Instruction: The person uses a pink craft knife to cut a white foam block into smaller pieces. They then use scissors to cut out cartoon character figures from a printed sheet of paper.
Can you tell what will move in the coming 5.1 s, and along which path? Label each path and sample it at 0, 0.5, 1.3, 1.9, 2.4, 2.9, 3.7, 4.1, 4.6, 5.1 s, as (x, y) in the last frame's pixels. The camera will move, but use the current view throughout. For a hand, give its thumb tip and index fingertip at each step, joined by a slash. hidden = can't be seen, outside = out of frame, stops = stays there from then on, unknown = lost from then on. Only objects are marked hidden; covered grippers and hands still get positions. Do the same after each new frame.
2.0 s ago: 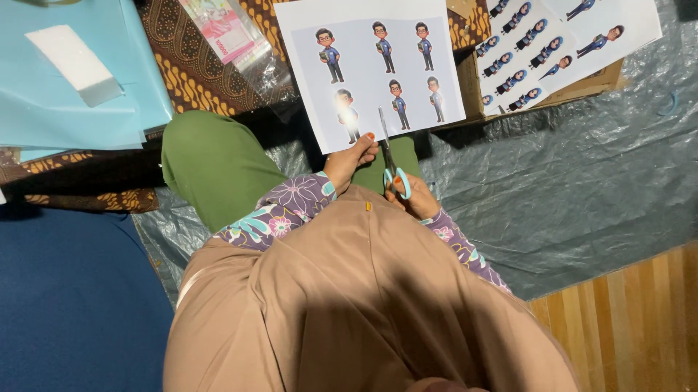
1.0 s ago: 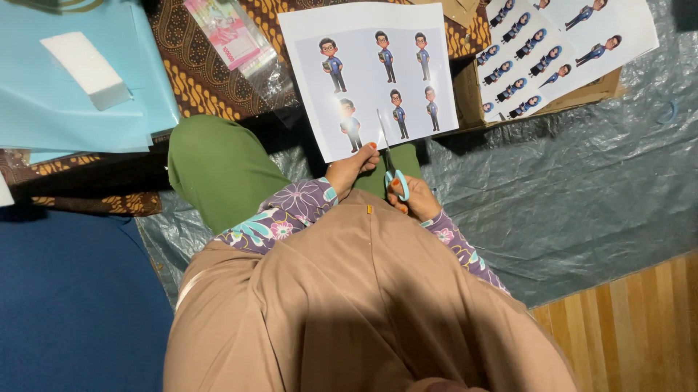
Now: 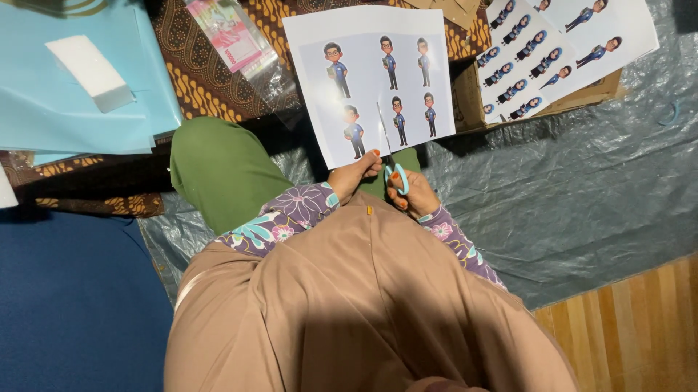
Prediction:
scissors with light blue handles: (392, 158) (391, 153) (403, 147) (435, 151) (474, 175) (505, 203) (437, 113) (376, 81) (371, 48) (393, 37)
printed sheet of male cartoon figures: (372, 85) (372, 87) (381, 88) (386, 90) (410, 75) (434, 77) (368, 133) (305, 98) (316, 97) (328, 94)
left hand: (377, 152)/(381, 162) (377, 154)/(380, 165) (355, 168)/(353, 162) (354, 93)/(347, 85) (375, 104)/(370, 96) (410, 120)/(404, 121) (289, 147)/(302, 139) (256, 130)/(231, 108) (351, 204)/(355, 201) (343, 162)/(344, 163)
right hand: (391, 173)/(391, 183) (390, 166)/(390, 178) (401, 162)/(402, 173) (435, 165)/(437, 169) (489, 194)/(459, 189) (508, 212)/(487, 210) (414, 148)/(419, 117) (366, 110)/(373, 84) (359, 85)/(370, 66) (376, 79)/(384, 62)

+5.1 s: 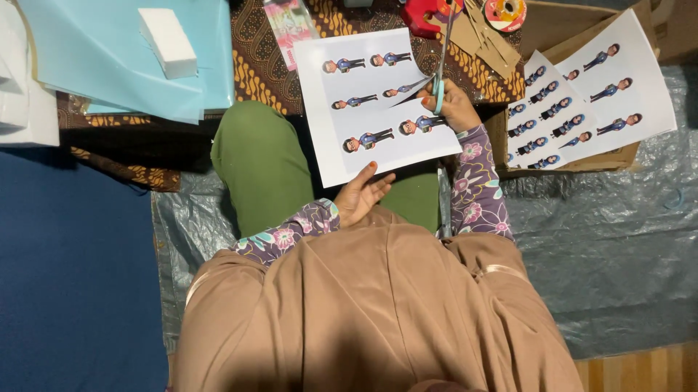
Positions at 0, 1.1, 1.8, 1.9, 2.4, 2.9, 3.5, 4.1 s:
scissors with light blue handles: (442, 68) (426, 205) (417, 198) (417, 198) (414, 199) stops
left hand: (374, 167)/(373, 170) (388, 166)/(391, 168) (389, 171)/(393, 174) (389, 171)/(393, 174) (387, 171)/(390, 174) (386, 173)/(391, 174) (387, 175)/(390, 177) (391, 178)/(392, 180)
right hand: (419, 101)/(428, 88) (433, 223)/(427, 230) (424, 215)/(420, 224) (423, 215)/(419, 224) (417, 217)/(417, 225) (415, 216)/(415, 226) stops

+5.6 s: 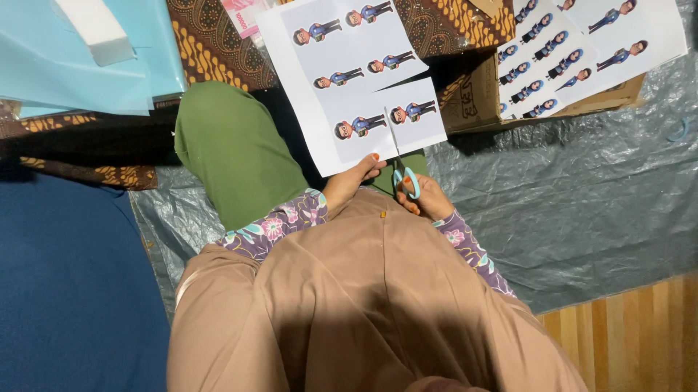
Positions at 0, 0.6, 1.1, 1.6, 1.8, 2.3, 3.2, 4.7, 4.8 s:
scissors with light blue handles: (399, 159) (398, 155) (399, 152) (393, 148) (390, 143) (385, 141) (373, 140) (451, 93) (485, 78)
printed sheet of male cartoon figures: (351, 77) (353, 78) (355, 78) (351, 76) (347, 74) (342, 74) (337, 69) (335, 64) (333, 63)
small paper cutout with one cartoon figure: hidden hidden hidden hidden hidden hidden (394, 116) (407, 118) (438, 93)
left hand: (376, 156)/(378, 158) (375, 158)/(380, 163) (378, 159)/(380, 165) (375, 156)/(376, 164) (373, 156)/(372, 162) (368, 148)/(367, 153) (367, 142)/(358, 140) (349, 133)/(347, 129) (332, 128)/(331, 124)
right hand: (402, 176)/(402, 187) (402, 173)/(403, 183) (402, 169)/(403, 179) (397, 165)/(396, 175) (393, 160)/(393, 172) (386, 157)/(388, 168) (373, 157)/(375, 168) (430, 120)/(443, 109) (461, 96)/(474, 87)

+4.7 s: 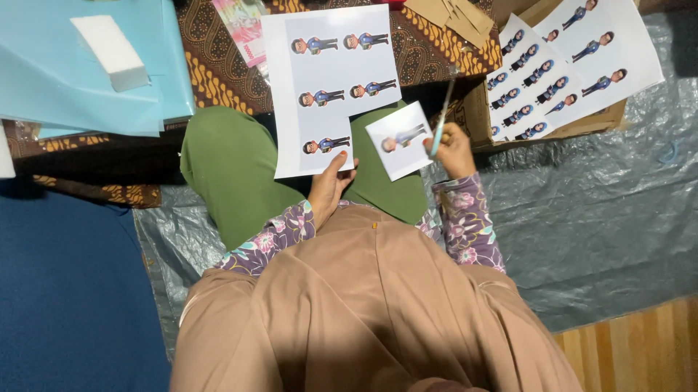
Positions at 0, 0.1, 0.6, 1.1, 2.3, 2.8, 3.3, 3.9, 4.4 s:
scissors with light blue handles: (442, 118) (473, 104) (488, 20) (445, 119) (406, 111) (370, 130) (423, 196) (398, 177) (397, 174)
printed sheet of male cartoon figures: (333, 91) (331, 91) (330, 87) (332, 91) (311, 96) (289, 95) (319, 92) (328, 100) (329, 101)
small paper cutout with one cartoon figure: (400, 140) (429, 117) (428, 33) (425, 48) stops
left hand: (346, 154)/(345, 151) (330, 150)/(329, 146) (314, 155)/(312, 148) (314, 158)/(309, 148) (295, 158)/(297, 150) (329, 129)/(323, 118) (334, 136)/(332, 129) (337, 142)/(336, 135) (338, 140)/(339, 135)
right hand: (423, 142)/(435, 132) (451, 121)/(463, 112) (467, 36)/(473, 42) (436, 140)/(429, 140) (374, 134)/(384, 130) (351, 159)/(361, 154) (430, 213)/(433, 217) (408, 193)/(406, 202) (408, 189)/(405, 198)

